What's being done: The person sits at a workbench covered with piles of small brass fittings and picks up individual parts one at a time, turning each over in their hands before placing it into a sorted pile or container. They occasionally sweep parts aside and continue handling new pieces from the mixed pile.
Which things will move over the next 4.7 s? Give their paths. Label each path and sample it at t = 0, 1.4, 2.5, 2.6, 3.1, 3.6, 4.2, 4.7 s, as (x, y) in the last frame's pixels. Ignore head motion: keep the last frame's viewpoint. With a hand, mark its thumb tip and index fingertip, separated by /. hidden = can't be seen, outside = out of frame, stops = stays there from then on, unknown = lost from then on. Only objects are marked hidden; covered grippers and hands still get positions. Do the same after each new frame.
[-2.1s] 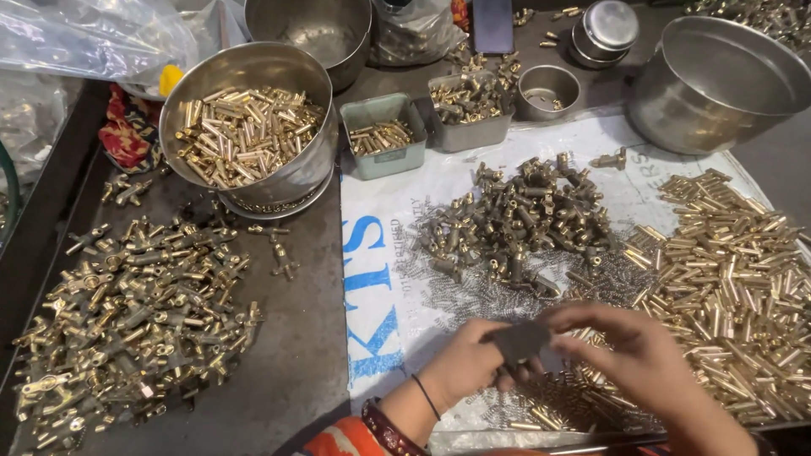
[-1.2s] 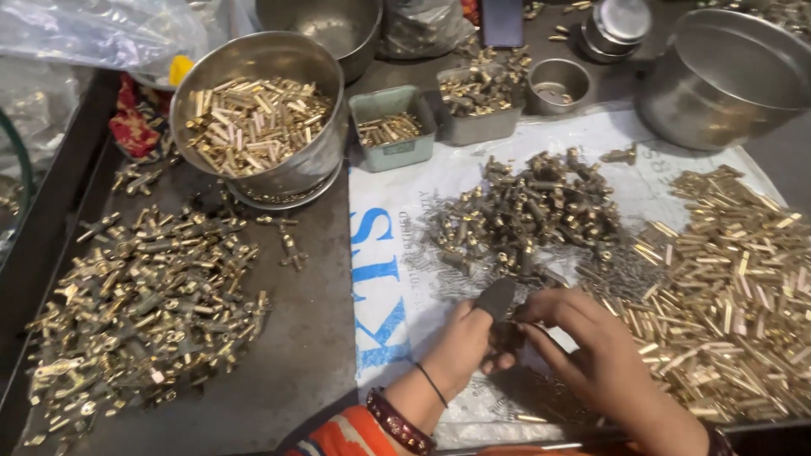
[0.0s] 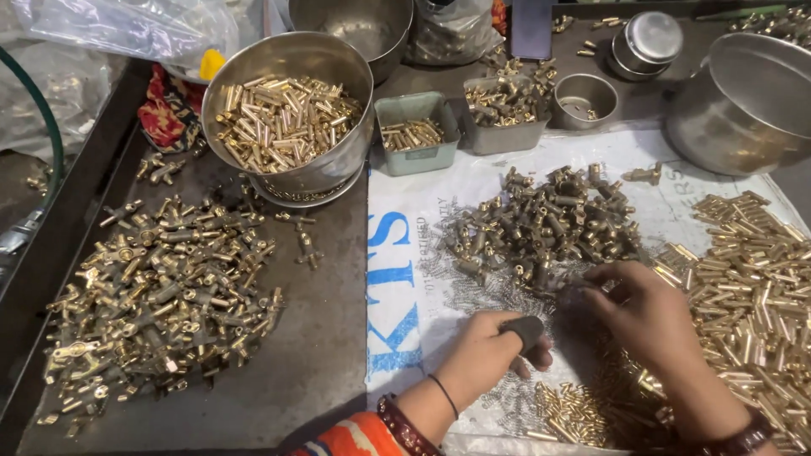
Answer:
brass valve fitting: (539, 345) (548, 351) (536, 343) (539, 348) (553, 358) (531, 380) (504, 348) (509, 350)
small brass tube: hidden hidden (610, 317) (573, 342) (567, 343) hidden hidden hidden
left hand: (531, 329)/(548, 338) (540, 384)/(559, 363) (534, 366)/(549, 343) (538, 372)/(552, 354) (536, 383)/(557, 364) (550, 349)/(556, 368) (508, 303)/(527, 334) (517, 298)/(532, 338)
right hand: (588, 300)/(588, 280) (567, 352)/(562, 340) (648, 317)/(641, 306) (590, 344)/(581, 333) (577, 340)/(571, 335) (569, 365)/(564, 344) (584, 403)/(566, 375) (602, 376)/(590, 348)

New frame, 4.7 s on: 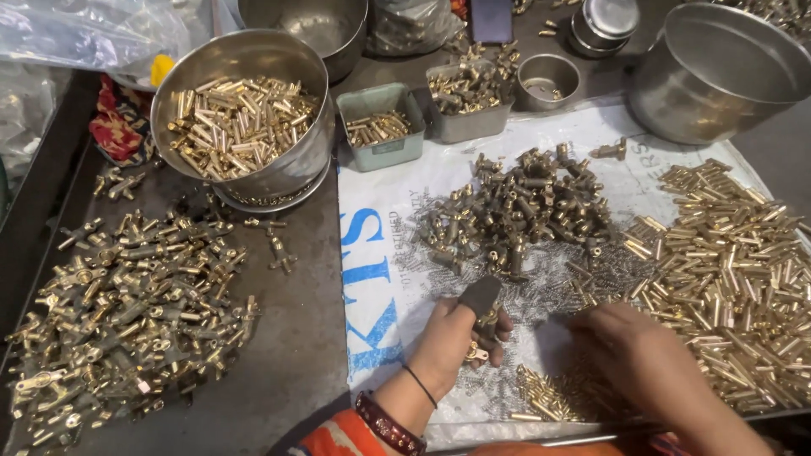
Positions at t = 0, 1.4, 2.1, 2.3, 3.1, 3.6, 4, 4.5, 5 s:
brass valve fitting: (482, 339) (483, 352) (465, 327) (463, 335) (470, 341) (476, 335) (481, 329) (482, 356) hidden
brass valve fitting: hidden hidden hidden hidden (500, 281) (481, 286) (497, 300) (511, 327) (510, 314)
left hand: (486, 288)/(503, 326) (488, 308)/(504, 327) (448, 269)/(486, 312) (447, 266)/(491, 304) (480, 303)/(495, 285) (495, 310)/(500, 292) (518, 332)/(504, 275) (499, 316)/(509, 323) (514, 338)/(526, 328)
right hand: (575, 356)/(562, 329) (512, 332)/(515, 316) (519, 266)/(529, 241) (520, 266)/(529, 243) (536, 296)/(525, 278) (507, 293)/(511, 273) (541, 316)/(536, 281) (538, 333)/(528, 316) (549, 311)/(541, 294)

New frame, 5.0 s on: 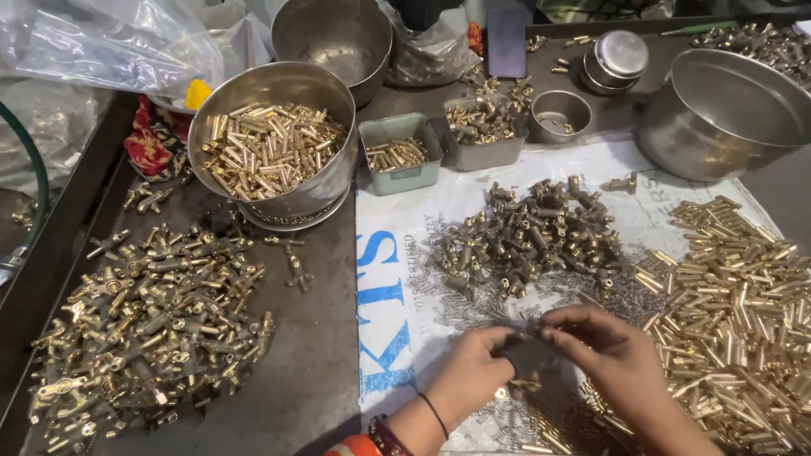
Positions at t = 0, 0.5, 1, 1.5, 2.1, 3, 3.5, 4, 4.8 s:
brass valve fitting: (522, 337) (527, 340) (515, 345) (517, 333) (504, 335) (515, 341) (532, 351) (513, 387) (488, 345)
left hand: (525, 361)/(538, 351) (526, 366)/(537, 338) (525, 373)/(529, 340) (522, 355)/(533, 342) (523, 354)/(531, 343) (517, 367)/(531, 342) (524, 379)/(532, 349) (532, 361)/(536, 375) (485, 312)/(505, 337)
right hand: (561, 335)/(553, 318) (562, 341)/(556, 323) (550, 352)/(543, 344) (678, 318)/(679, 298) (638, 323)/(643, 313) (559, 356)/(549, 342) (562, 337)/(552, 326) (552, 373)/(540, 338) (557, 354)/(558, 336)

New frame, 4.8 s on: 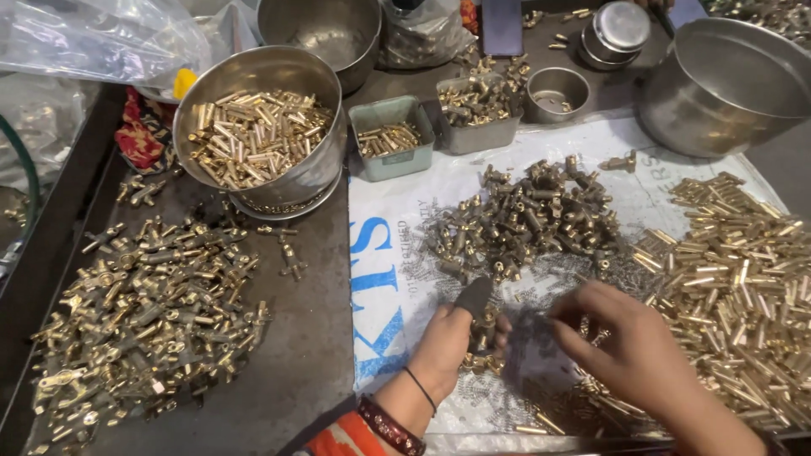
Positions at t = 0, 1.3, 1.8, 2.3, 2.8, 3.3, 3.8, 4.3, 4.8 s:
brass valve fitting: (483, 333) (319, 287) hidden hidden hidden hidden hidden hidden hidden
brass valve fitting: hidden hidden hidden (500, 366) (515, 388) (549, 418) (516, 374) (551, 299) (554, 337)
left hand: (480, 299)/(500, 324) (302, 297)/(303, 295) (439, 338)/(456, 306) (523, 382)/(529, 361) (525, 418)/(530, 386) (560, 447)/(568, 415) (543, 409)/(550, 366) (557, 330)/(568, 288) (551, 367)/(565, 338)
right hand: (552, 340)/(553, 322) (590, 339)/(587, 331) (608, 274)/(615, 263) (575, 339)/(569, 325) (588, 343)/(581, 321) (572, 411)/(557, 397) (598, 410)/(590, 399) (568, 421)/(566, 408) (591, 341)/(577, 332)

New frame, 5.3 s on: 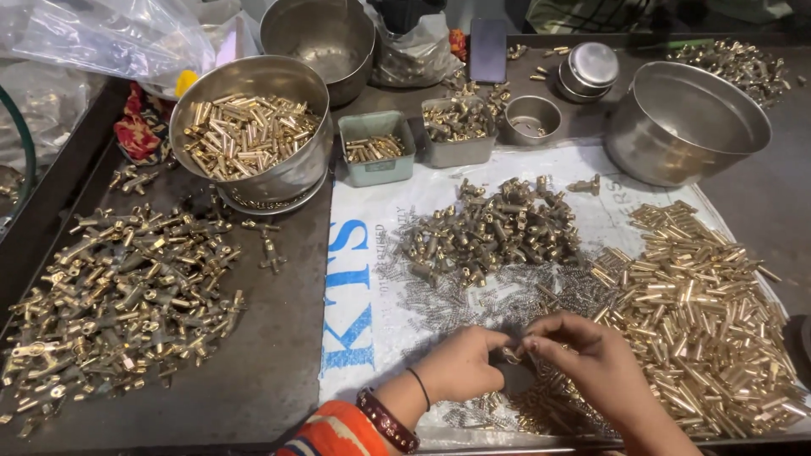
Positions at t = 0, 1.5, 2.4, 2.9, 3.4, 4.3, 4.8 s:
brass valve fitting: (513, 352) (487, 342) (470, 329) hidden hidden hidden hidden
brass valve fitting: hidden hidden (485, 275) (479, 294) (492, 322) (485, 317) (500, 327)
left hand: (511, 376)/(520, 365) (486, 320)/(499, 333) (482, 329)/(484, 294) (490, 321)/(496, 300) (494, 345)/(503, 327) (485, 341)/(492, 309) (491, 355)/(500, 322)
right hand: (534, 344)/(529, 338) (508, 349)/(510, 337) (519, 269)/(521, 255) (511, 293)/(498, 275) (507, 325)/(502, 310) (538, 290)/(540, 275) (537, 322)/(530, 310)

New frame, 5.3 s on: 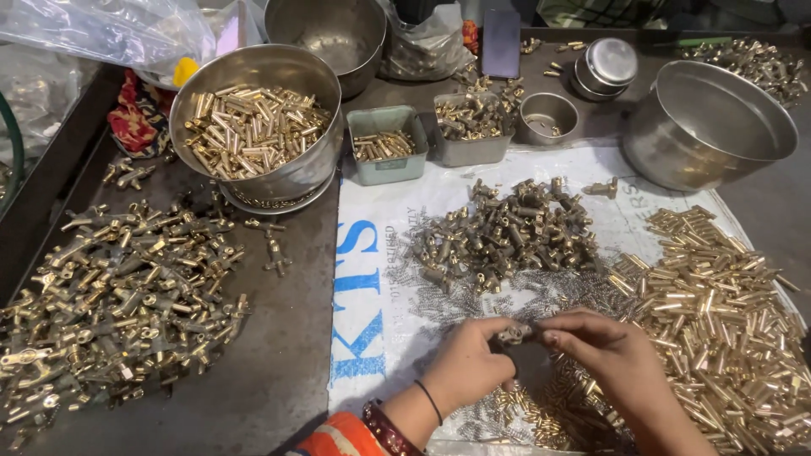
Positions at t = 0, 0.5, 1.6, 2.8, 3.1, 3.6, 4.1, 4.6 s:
brass valve fitting: (516, 333) (513, 336) (511, 359) (500, 355) (504, 362) (504, 362) hidden hidden
brass valve fitting: hidden hidden hidden hidden hidden (539, 256) (521, 267) (485, 291)
left hand: (510, 364)/(528, 334) (508, 360)/(516, 329) (516, 325)/(528, 350) (502, 306)/(521, 331) (508, 322)/(523, 341) (515, 329)/(521, 363) (515, 337)/(520, 322) (493, 319)/(507, 287)
right hand: (560, 339)/(548, 328) (549, 342)/(545, 324) (565, 376)/(564, 365) (528, 348)/(534, 330) (530, 357)/(535, 342) (538, 280)/(540, 266) (536, 272)/(541, 257) (550, 391)/(530, 364)

